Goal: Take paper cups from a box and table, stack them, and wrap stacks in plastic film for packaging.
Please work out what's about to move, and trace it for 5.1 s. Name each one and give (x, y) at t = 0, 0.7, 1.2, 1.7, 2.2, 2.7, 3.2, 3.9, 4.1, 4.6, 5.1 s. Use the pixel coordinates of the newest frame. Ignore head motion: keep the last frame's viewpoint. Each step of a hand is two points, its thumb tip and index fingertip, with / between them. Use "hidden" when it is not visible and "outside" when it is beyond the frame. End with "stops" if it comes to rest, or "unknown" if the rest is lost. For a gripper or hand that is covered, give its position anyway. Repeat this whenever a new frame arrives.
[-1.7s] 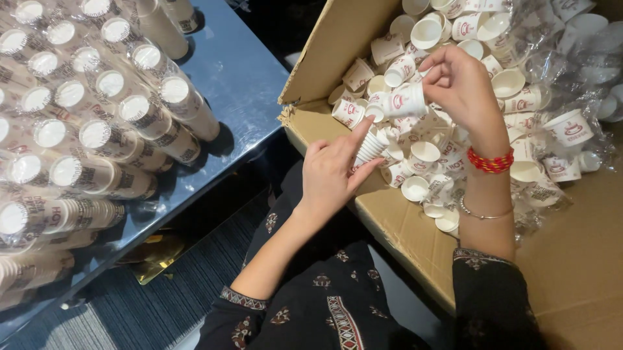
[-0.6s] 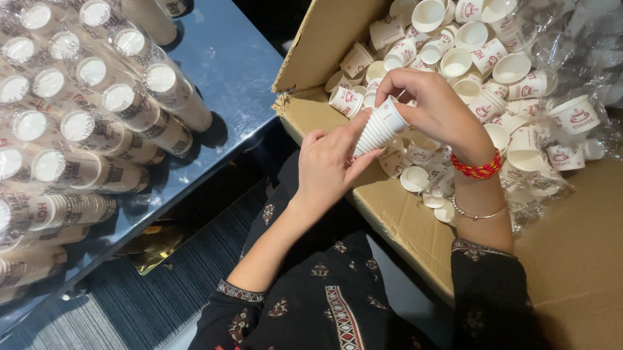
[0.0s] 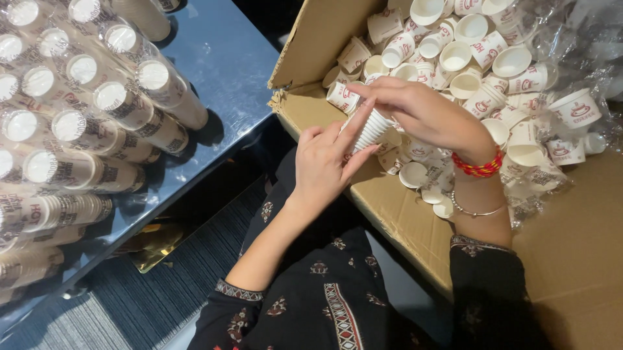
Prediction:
tall stack of paper cups: (368, 131) (368, 129) (377, 142) (380, 142) (379, 143) (382, 144) (389, 135) (388, 133) stops
few nested paper cups: hidden hidden hidden (415, 62) (438, 77) (416, 111) (408, 114) hidden hidden hidden hidden
few nested paper cups: hidden hidden hidden hidden hidden hidden hidden (420, 79) (421, 81) (430, 73) (405, 105)
left hand: (377, 150)/(366, 102) (375, 148)/(362, 100) (389, 153)/(379, 104) (389, 155)/(383, 108) (389, 157)/(382, 110) (391, 161)/(385, 107) (393, 163)/(390, 111) (390, 156)/(389, 106) stops
right hand: (384, 109)/(352, 87) (412, 78)/(414, 56) (410, 63)/(406, 50) (432, 51)/(434, 45) (455, 59)/(466, 53) (427, 88)/(424, 77) (409, 99)/(405, 94) (429, 74)/(427, 61) (428, 76)/(421, 58) (462, 68)/(457, 58) (430, 111)/(416, 108)

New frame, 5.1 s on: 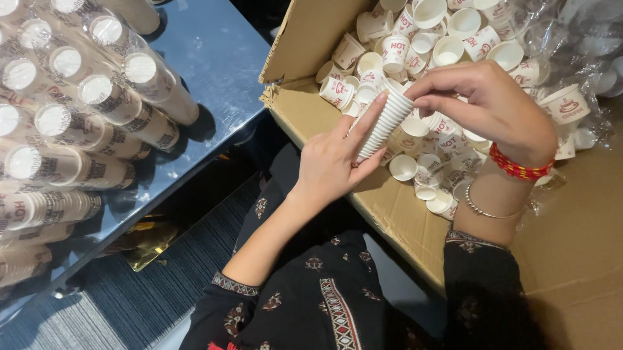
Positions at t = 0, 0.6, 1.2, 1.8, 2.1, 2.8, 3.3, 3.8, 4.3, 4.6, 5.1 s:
tall stack of paper cups: (384, 122) (385, 118) (377, 117) (330, 132) (284, 117) (193, 119) (192, 112) (199, 111) stops
left hand: (385, 152)/(381, 98) (387, 145)/(381, 88) (386, 147)/(371, 89) (332, 198)/(318, 104) (322, 149)/(274, 100) (222, 118)/(167, 115) (223, 116)/(165, 113) (240, 121)/(174, 113) (248, 132)/(194, 147) (404, 187)/(401, 166) (425, 174)/(423, 161)
right hand: (422, 104)/(408, 101) (410, 117)/(416, 108) (417, 90)/(412, 75) (360, 136)/(342, 93) (325, 159)/(325, 132) (335, 154)/(323, 102) (406, 111)/(413, 54) (460, 86)/(470, 56) (471, 119)/(480, 69) (507, 121)/(527, 81) (496, 121)/(500, 89)

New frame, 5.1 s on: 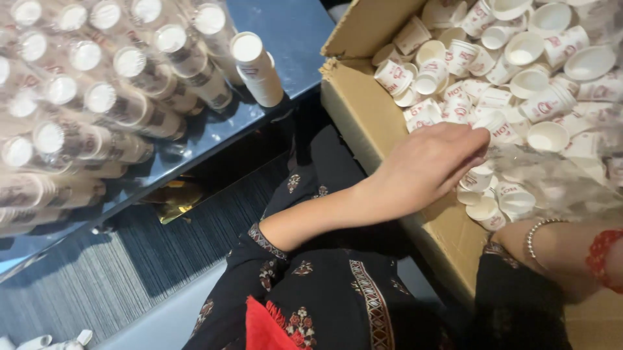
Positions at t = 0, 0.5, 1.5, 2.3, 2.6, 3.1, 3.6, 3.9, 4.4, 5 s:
tall stack of paper cups: (257, 70) (257, 70) (257, 70) (257, 70) (259, 66) (248, 89) (335, 167) (338, 159) (330, 173) (299, 165)
clear plastic sleeve: (545, 175) (410, 132) (348, 4) (265, 45) (263, 49) (229, 77) (333, 158) (335, 157) (338, 175) (311, 166)
left hand: (476, 161)/(477, 148) (306, 109)/(314, 117) (244, 60)/(242, 61) (252, 86)/(242, 81) (276, 112)/(245, 65) (303, 126)/(276, 96) (350, 198)/(379, 176) (374, 224)/(365, 204) (364, 198)/(330, 130) (291, 153)/(313, 120)
right hand: (567, 116)/(578, 83) (469, 70)/(445, 45) (297, 4)/(295, 13) (301, 69)/(301, 65) (292, 65)/(280, 47) (295, 112)/(285, 83) (379, 191)/(360, 154) (362, 154)/(364, 141) (338, 171)/(339, 152) (327, 183)/(312, 170)

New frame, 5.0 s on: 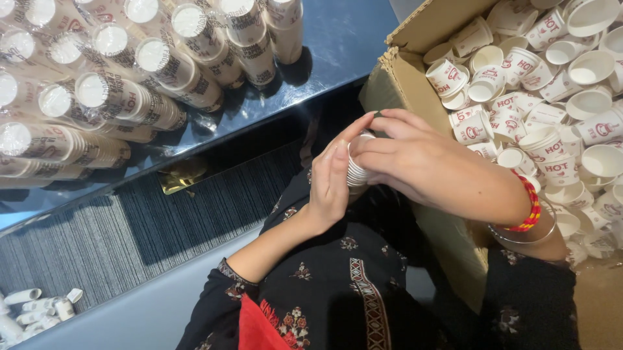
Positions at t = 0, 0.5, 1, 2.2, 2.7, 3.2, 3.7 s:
tall stack of paper cups: (358, 162) (340, 168) (366, 142) (344, 154) (336, 173) (315, 193) (160, 189)
clear plastic sleeve: (358, 164) (334, 168) (362, 138) (346, 154) (342, 171) (326, 189) (163, 192)
left hand: (342, 148)/(366, 118) (368, 146)/(395, 119) (356, 166)/(355, 84) (375, 166)/(355, 118) (289, 163)/(335, 90) (350, 172)/(322, 138) (199, 170)/(162, 171)
right hand: (371, 184)/(359, 169) (374, 191)/(362, 178) (374, 164)/(372, 152) (357, 166)/(348, 138) (385, 140)/(372, 130) (362, 147)/(342, 118) (436, 94)/(432, 36)

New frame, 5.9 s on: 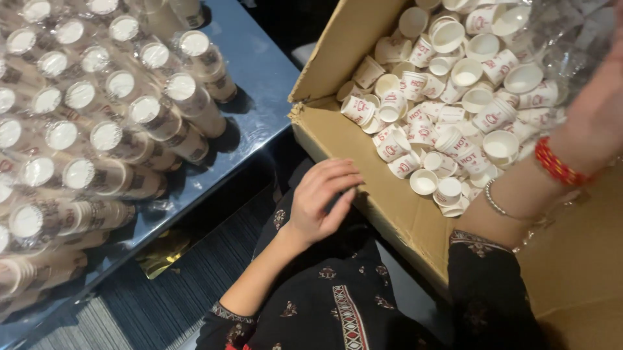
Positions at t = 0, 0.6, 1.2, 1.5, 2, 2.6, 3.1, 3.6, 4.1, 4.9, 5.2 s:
short stack of paper cups: hidden hidden (514, 40) (454, 91) (384, 154) (351, 143) (347, 143) (351, 148) (349, 153) (353, 150) (354, 150)
few nested paper cups: hidden hidden hidden hidden hidden (428, 81) (363, 137) hidden hidden hidden hidden
left hand: (344, 186)/(350, 174) (384, 211)/(387, 195) (383, 207)/(386, 195) (384, 206)/(380, 184) (383, 170)/(379, 131) (365, 153)/(348, 125) (360, 154)/(350, 121) (363, 160)/(350, 135) (367, 165)/(361, 129) stops

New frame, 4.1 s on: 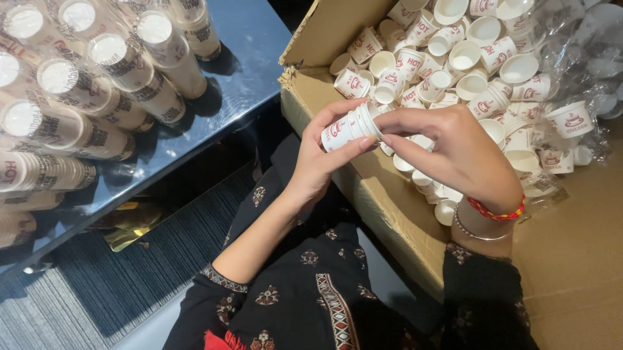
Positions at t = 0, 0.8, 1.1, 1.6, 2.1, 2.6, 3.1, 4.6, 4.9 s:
short stack of paper cups: (349, 129) (353, 126) (354, 127) (356, 128) (355, 133) (357, 132) (356, 129) (363, 131) (357, 128)
white paper cup with red print: hidden hidden hidden hidden (389, 86) (399, 88) (376, 121) hidden hidden
right hand: (387, 140)/(376, 124) (387, 129)/(386, 108) (391, 132)/(387, 110) (393, 123)/(387, 106) (400, 82)/(400, 62) (417, 86)/(416, 90) (398, 95)/(390, 93) (402, 131)/(376, 130) (376, 94)/(373, 75)

